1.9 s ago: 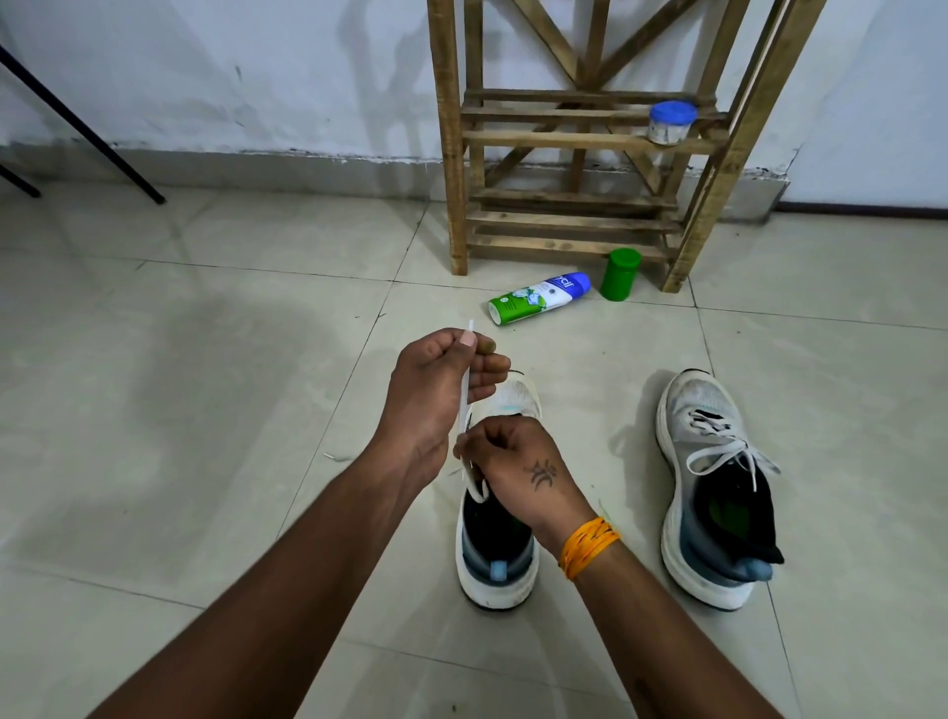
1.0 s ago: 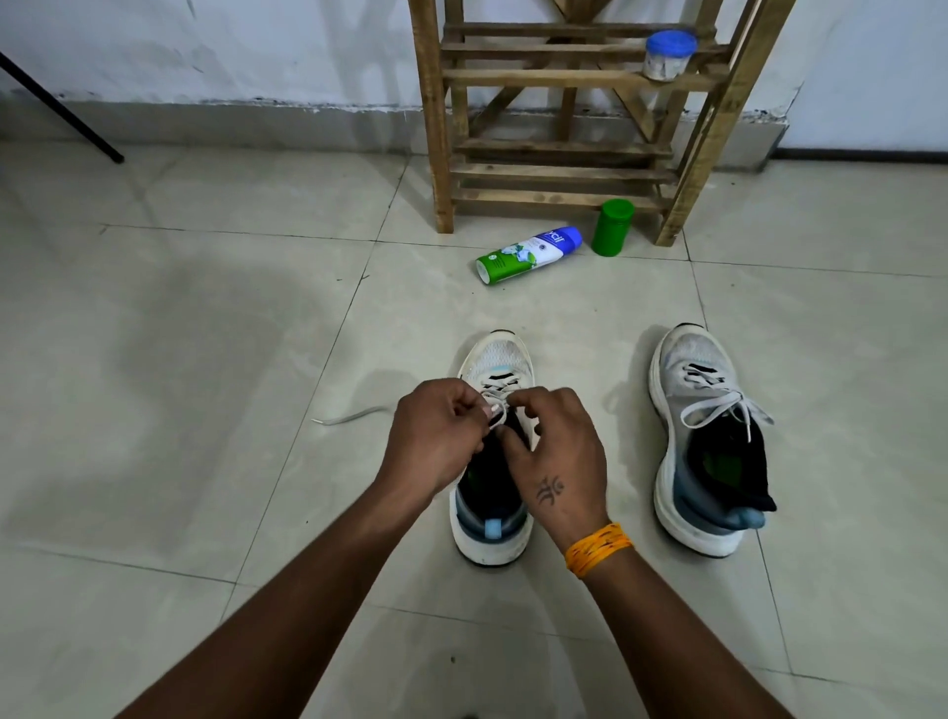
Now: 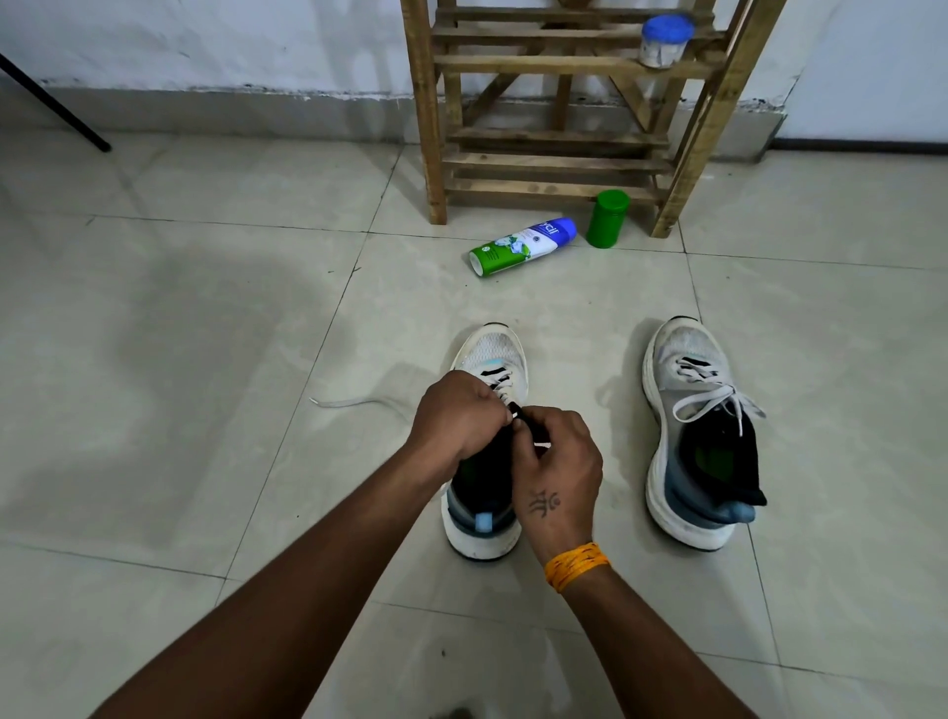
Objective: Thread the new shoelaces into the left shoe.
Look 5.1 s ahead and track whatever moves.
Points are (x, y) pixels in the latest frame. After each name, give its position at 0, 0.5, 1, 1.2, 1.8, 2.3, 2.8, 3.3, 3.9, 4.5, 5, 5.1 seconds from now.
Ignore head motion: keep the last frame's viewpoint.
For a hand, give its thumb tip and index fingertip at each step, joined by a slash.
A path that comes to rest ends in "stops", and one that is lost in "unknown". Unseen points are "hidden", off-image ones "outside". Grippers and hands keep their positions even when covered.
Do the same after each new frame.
white and blue sneaker (left foot): (484, 460) (484, 463) (479, 466) (481, 465) (478, 456) (480, 457) (481, 463) (481, 472) (487, 461) (483, 443) stops
white shoelace: (499, 387) (497, 385) (485, 387) (486, 388) (482, 412) (486, 413) (481, 383) (479, 385) (480, 381) (482, 402) stops
left hand: (501, 417)/(499, 424) (504, 421)/(501, 429) (493, 424)/(498, 425) (494, 423)/(497, 429) (487, 418)/(492, 418) (491, 421)/(495, 417) (490, 418)/(490, 429) (487, 419)/(494, 427) (497, 405)/(501, 416) (468, 442)/(448, 441) (473, 443)/(453, 454) (474, 449)/(455, 448)
right hand: (523, 422)/(520, 415) (533, 424)/(525, 416) (513, 430)/(509, 418) (509, 431)/(508, 424) (505, 439)/(507, 418) (505, 432)/(508, 417) (512, 430)/(509, 413) (501, 433)/(496, 422) (518, 414)/(509, 409) (577, 417)/(571, 419) (533, 412)/(534, 417) (535, 413)/(536, 417)

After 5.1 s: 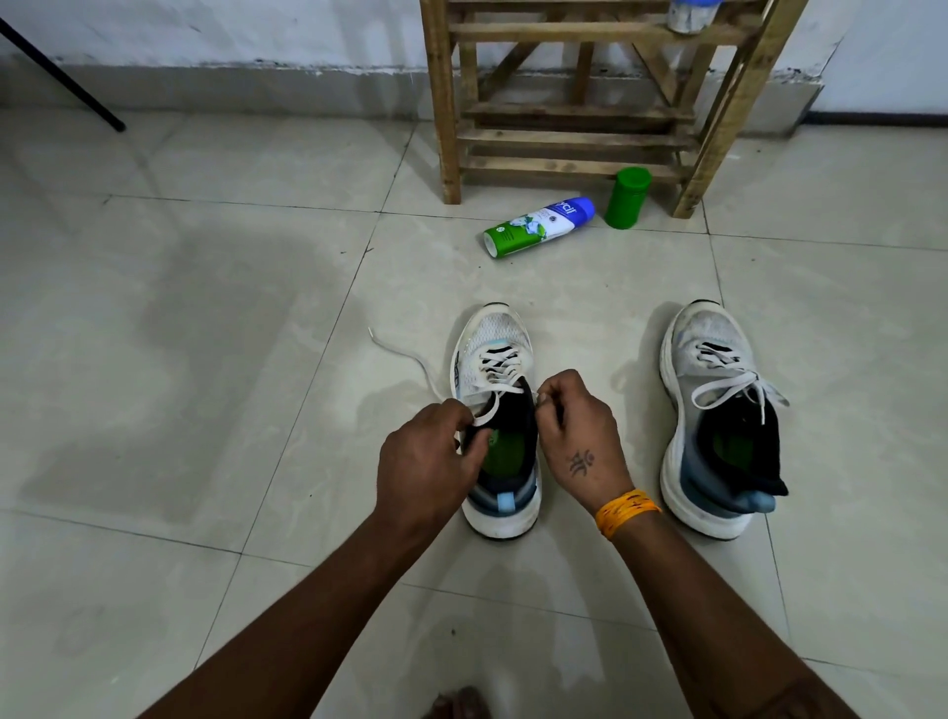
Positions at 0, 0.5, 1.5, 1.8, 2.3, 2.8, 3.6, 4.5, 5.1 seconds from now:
white shoelace: (498, 384) (496, 383) (507, 372) (509, 367) (508, 366) (510, 357) (500, 351) (503, 323) (507, 342)
left hand: (486, 433)/(467, 431) (479, 428)/(463, 436) (460, 401)/(472, 382) (450, 383)/(457, 390) (488, 349)/(498, 357) (468, 309)/(464, 329) (498, 267)/(476, 295) (513, 333)/(498, 321) (488, 314)/(490, 319)
right hand: (549, 397)/(550, 401) (549, 396)/(551, 395) (545, 389)/(537, 380) (558, 389)/(553, 391) (530, 363)/(529, 365) (553, 306)/(541, 305) (498, 315)/(489, 305) (519, 301)/(518, 313) (531, 312)/(532, 305)

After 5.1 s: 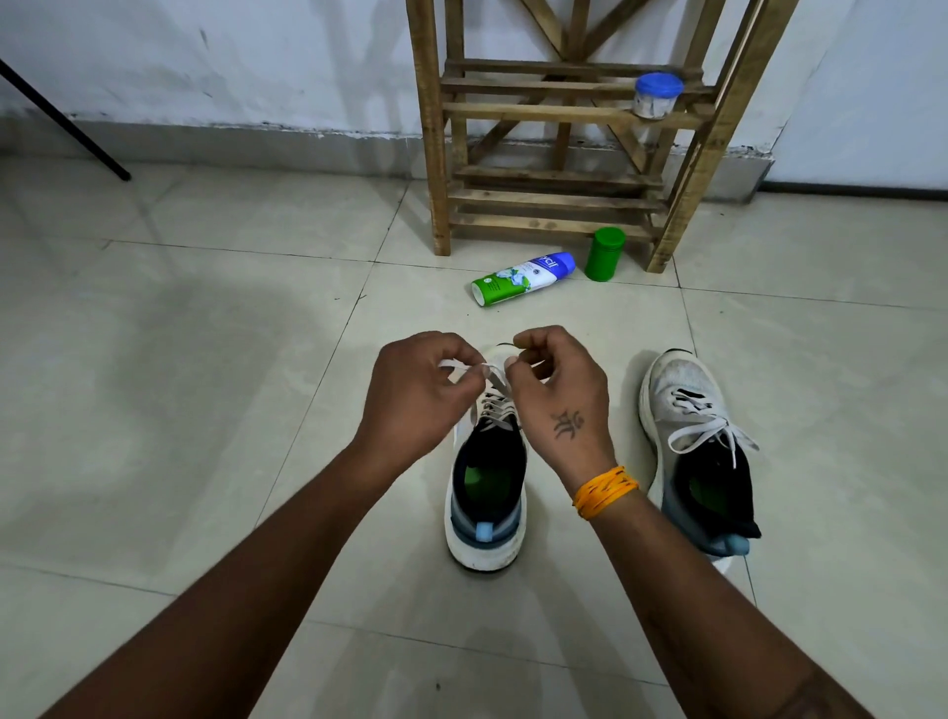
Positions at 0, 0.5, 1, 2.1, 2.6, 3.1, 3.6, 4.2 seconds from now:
white shoelace: (493, 388) (481, 394) (494, 413) (495, 420) (497, 417) (497, 419) (496, 407) (493, 395)
left hand: (476, 362)/(478, 367) (459, 365)/(464, 372) (405, 413)/(409, 422) (436, 432)/(444, 429) (461, 427)/(454, 444) (441, 402)/(449, 394) (444, 309)/(471, 328) (461, 261)/(490, 268)
right hand: (516, 361)/(517, 355) (497, 378)/(501, 386) (549, 417)/(560, 435) (548, 433)/(545, 429) (521, 425)/(527, 452) (547, 406)/(546, 407) (531, 316)/(515, 327) (537, 242)/(514, 252)

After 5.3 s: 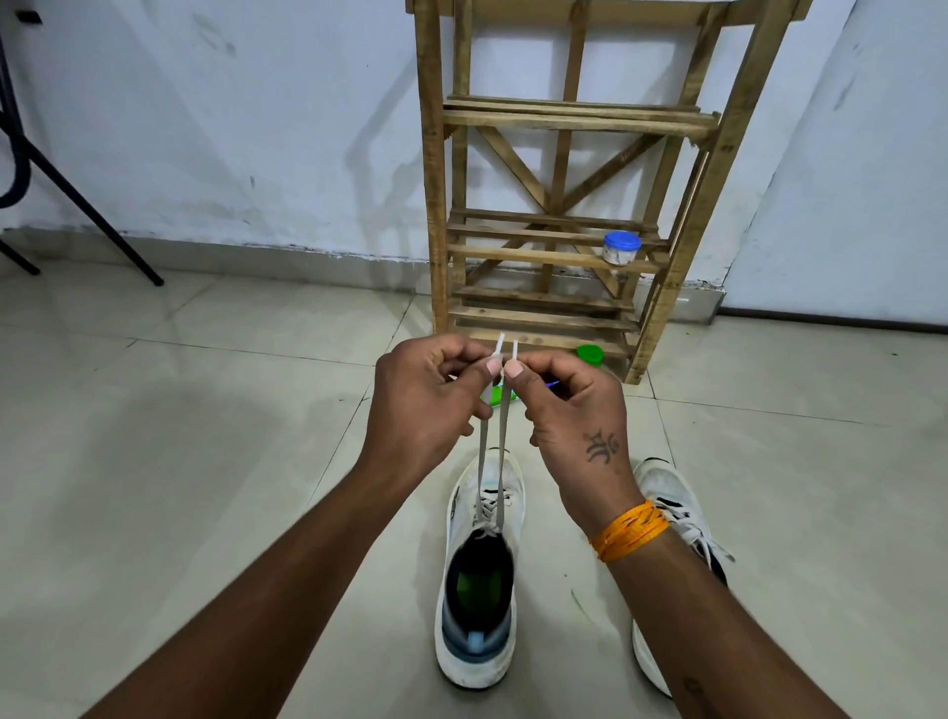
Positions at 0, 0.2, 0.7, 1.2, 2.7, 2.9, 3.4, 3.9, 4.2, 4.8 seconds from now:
white shoelace: (489, 501) (494, 511) (488, 517) (492, 523) (482, 520) (481, 516) (478, 504) (492, 522) (485, 511) (483, 535)
left hand: (490, 360)/(494, 362) (456, 399)/(459, 409) (411, 521)/(415, 493) (466, 526)/(457, 542) (476, 511)/(476, 517) (476, 522)/(478, 525) (481, 514)/(482, 499) (482, 523)/(479, 531) (485, 519)/(485, 522) (439, 525)/(447, 529)
right hand: (513, 362)/(506, 366) (527, 410)/(522, 420) (542, 505)/(548, 508) (517, 540)/(520, 557) (478, 528)/(475, 527) (486, 500)/(487, 502) (494, 495)/(494, 503) (497, 514)/(499, 501) (495, 511)/(499, 509) (534, 547)/(529, 549)

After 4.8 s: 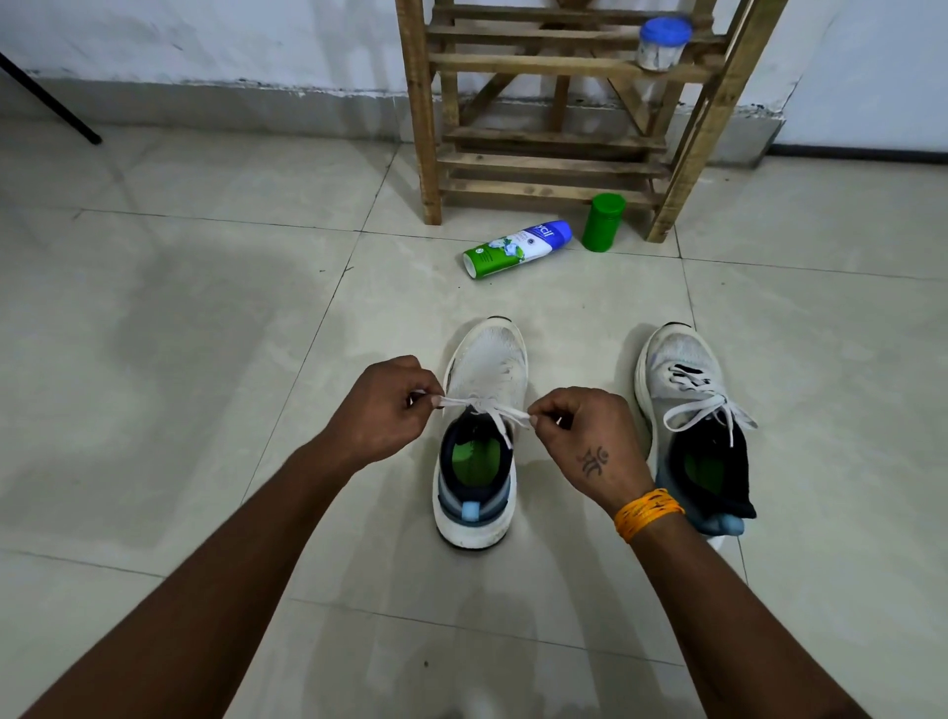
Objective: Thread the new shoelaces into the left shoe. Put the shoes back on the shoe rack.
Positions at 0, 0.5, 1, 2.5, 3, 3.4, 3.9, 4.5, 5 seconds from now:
white and blue sneaker (left foot): (478, 434) (478, 434) (478, 434) outside hidden outside outside outside outside
white and blue sneaker (right foot): (695, 431) (695, 431) (695, 431) (707, 77) outside outside outside outside outside
white shoelace: (481, 406) (491, 393) (491, 393) outside hidden outside outside outside outside
left hand: (432, 397)/(441, 401) (430, 376)/(447, 356) (468, 411)/(469, 408) outside unknown
right hand: (537, 417)/(531, 420) (537, 385)/(531, 380) (661, 408)/(653, 405) outside unknown

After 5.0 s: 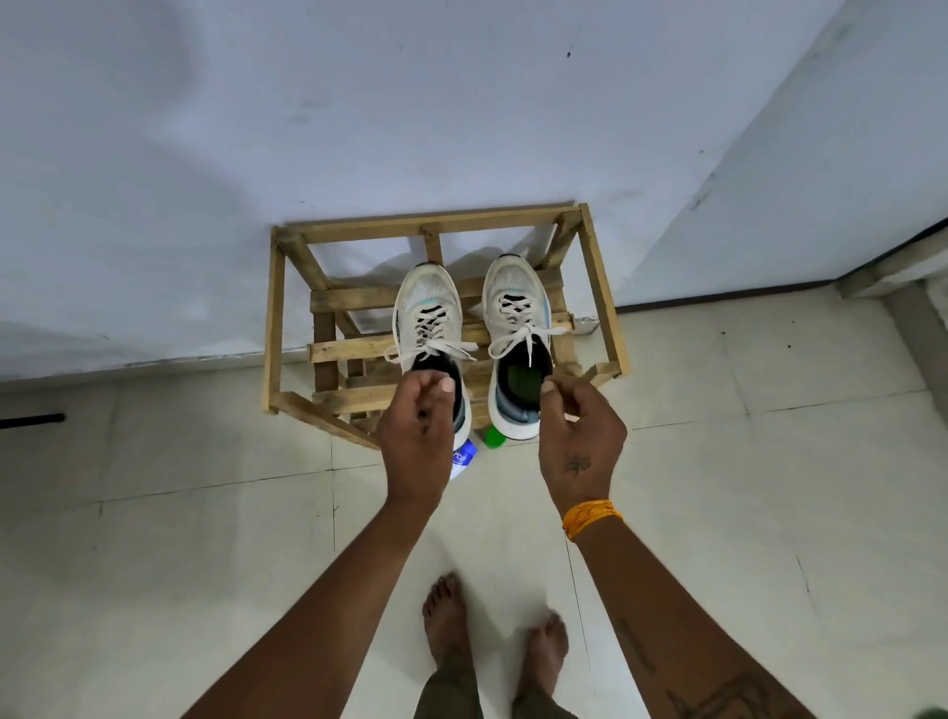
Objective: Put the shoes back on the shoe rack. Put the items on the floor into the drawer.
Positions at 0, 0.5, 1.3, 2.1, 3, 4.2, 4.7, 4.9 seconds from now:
Nycil powder bottle: (462, 458) (462, 458) (454, 464) (453, 486) (4, 660) outside outside outside
small green container: (492, 437) (492, 437) (492, 437) (494, 468) (21, 624) outside outside outside
left hand: (443, 383)/(446, 387) (468, 485)/(473, 500) (450, 481)/(439, 461) (463, 499)/(454, 490) outside outside outside outside
right hand: (553, 386)/(545, 386) (519, 486)/(515, 496) (486, 460)/(508, 444) (482, 484)/(499, 467) (11, 690)/(20, 603) outside outside outside

